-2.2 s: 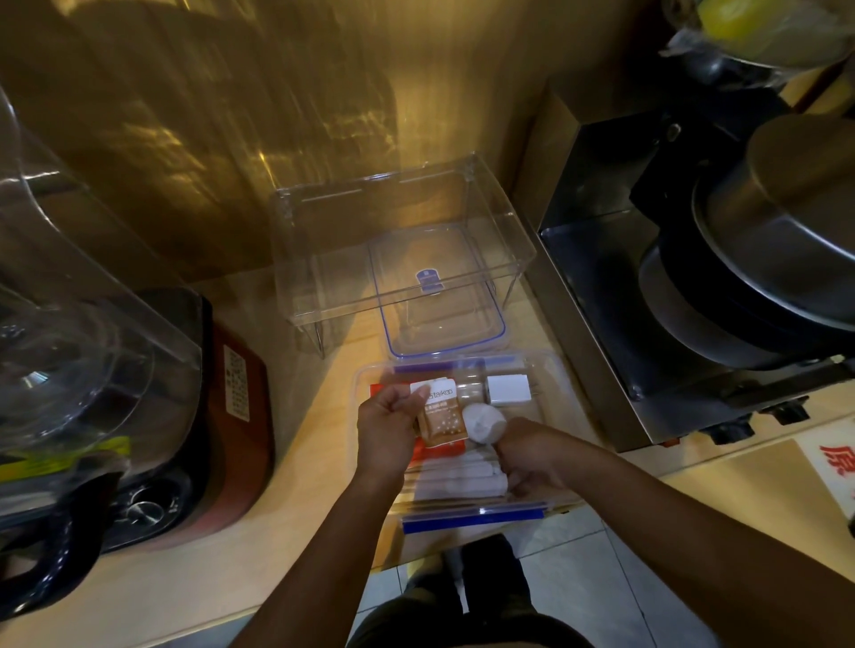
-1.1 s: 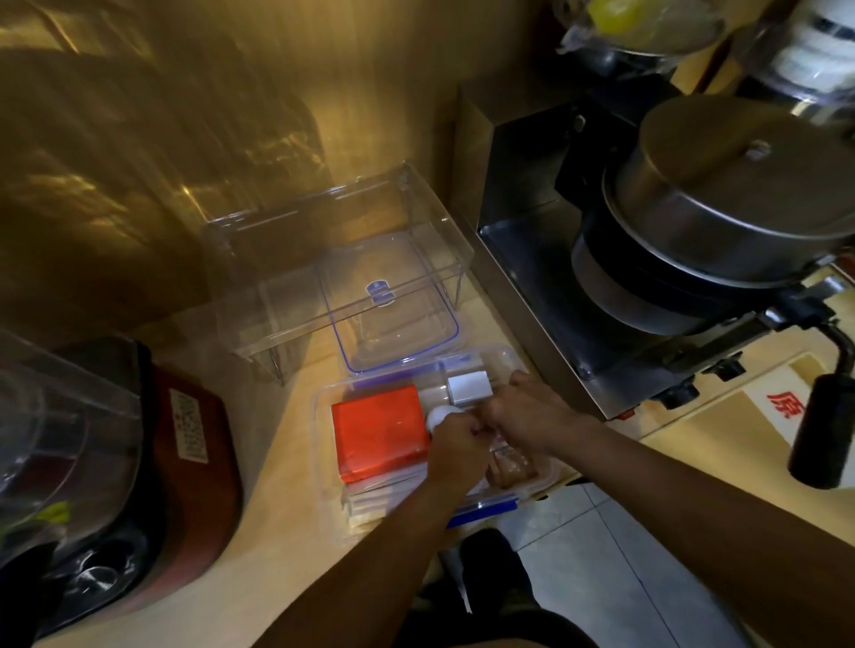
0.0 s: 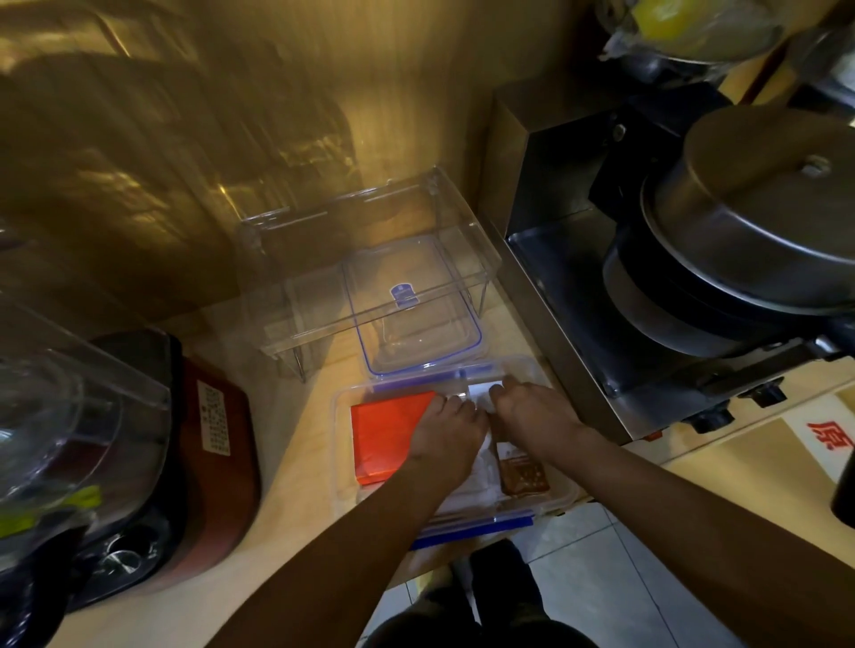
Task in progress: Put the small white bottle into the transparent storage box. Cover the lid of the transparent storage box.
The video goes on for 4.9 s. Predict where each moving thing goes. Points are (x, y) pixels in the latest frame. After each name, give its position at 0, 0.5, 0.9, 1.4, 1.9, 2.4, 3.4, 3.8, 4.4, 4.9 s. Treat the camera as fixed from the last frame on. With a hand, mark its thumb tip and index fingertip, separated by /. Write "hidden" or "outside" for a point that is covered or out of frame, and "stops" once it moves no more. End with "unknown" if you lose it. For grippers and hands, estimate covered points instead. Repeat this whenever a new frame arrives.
small white bottle: (457, 418) (449, 405) (416, 401) (446, 409) (475, 422) (460, 401) (466, 437) (466, 436) (457, 434) (457, 434)
small white carton: (485, 395) (474, 398) (460, 402) (461, 393) hidden hidden (445, 401) stops
left hand: (465, 431)/(478, 395) (449, 422)/(452, 376) (423, 418)/(414, 370) (457, 426)/(444, 382) (496, 437)/(489, 394) (453, 388)/(466, 396) (421, 460)/(418, 397) (424, 462)/(416, 398) (371, 346)/(335, 349) (378, 344)/(354, 343)
right hand: (493, 409)/(487, 391) (481, 405)/(480, 378) (475, 426)/(465, 385) (468, 391)/(464, 392) (466, 430)/(472, 380) (463, 421)/(460, 381) (468, 444)/(476, 422) (469, 443)/(471, 417) (461, 331)/(476, 329) (464, 313)/(475, 320)

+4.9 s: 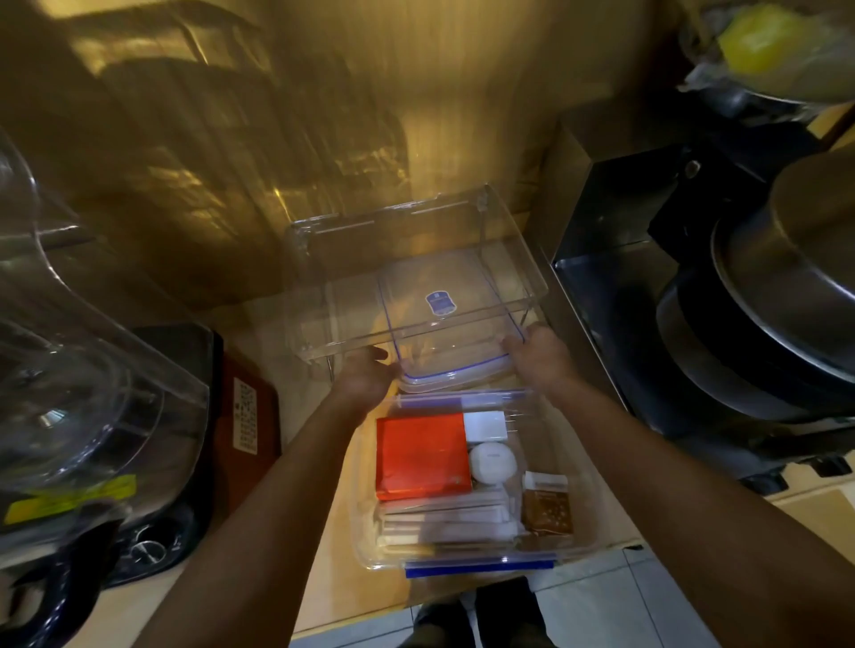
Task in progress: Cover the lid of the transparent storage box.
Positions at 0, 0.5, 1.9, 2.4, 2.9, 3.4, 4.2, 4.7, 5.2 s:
clear lid with blue rim and sticker: (445, 313) (451, 323) (467, 464) (455, 457) stops
left hand: (410, 358)/(386, 354) (407, 365)/(409, 376) (373, 486)/(369, 468) (410, 492)/(378, 438) (449, 489)/(427, 424) (450, 483)/(430, 423) (464, 575)/(479, 501) (496, 541)/(518, 482) (477, 486)/(475, 435)
right hand: (501, 335)/(510, 344) (521, 345)/(521, 334) (531, 421)/(544, 379) (517, 402)/(527, 360) (465, 372)/(492, 373) (462, 394)/(460, 373) (456, 393)/(453, 369) (414, 391)/(418, 373) (442, 384)/(444, 354)

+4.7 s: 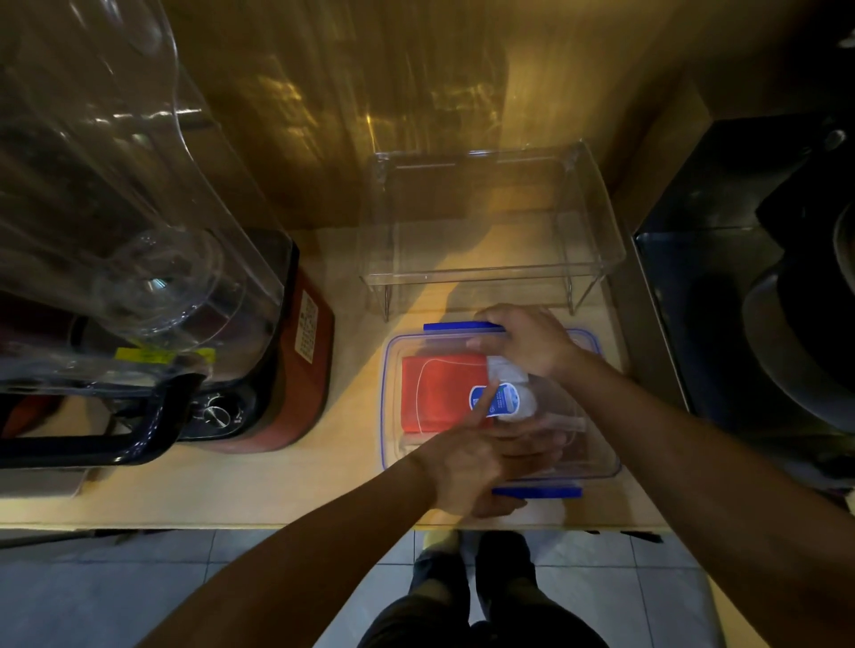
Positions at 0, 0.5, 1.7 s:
brown seasoning packet with white top: (562, 444) (562, 444) (602, 186)
small white bottle: (518, 402) (518, 402) (539, 197)
small white carton: (505, 370) (505, 370) (536, 155)
clear lid with blue rim and sticker: (497, 404) (497, 404) (521, 145)
transparent storage box with blue clips: (498, 415) (498, 415) (517, 194)
left hand: (519, 490)/(552, 442) (512, 434)/(519, 389) (363, 137)/(355, 104)
right hand: (466, 337)/(471, 322) (494, 335)/(501, 309) (666, 117)/(668, 108)

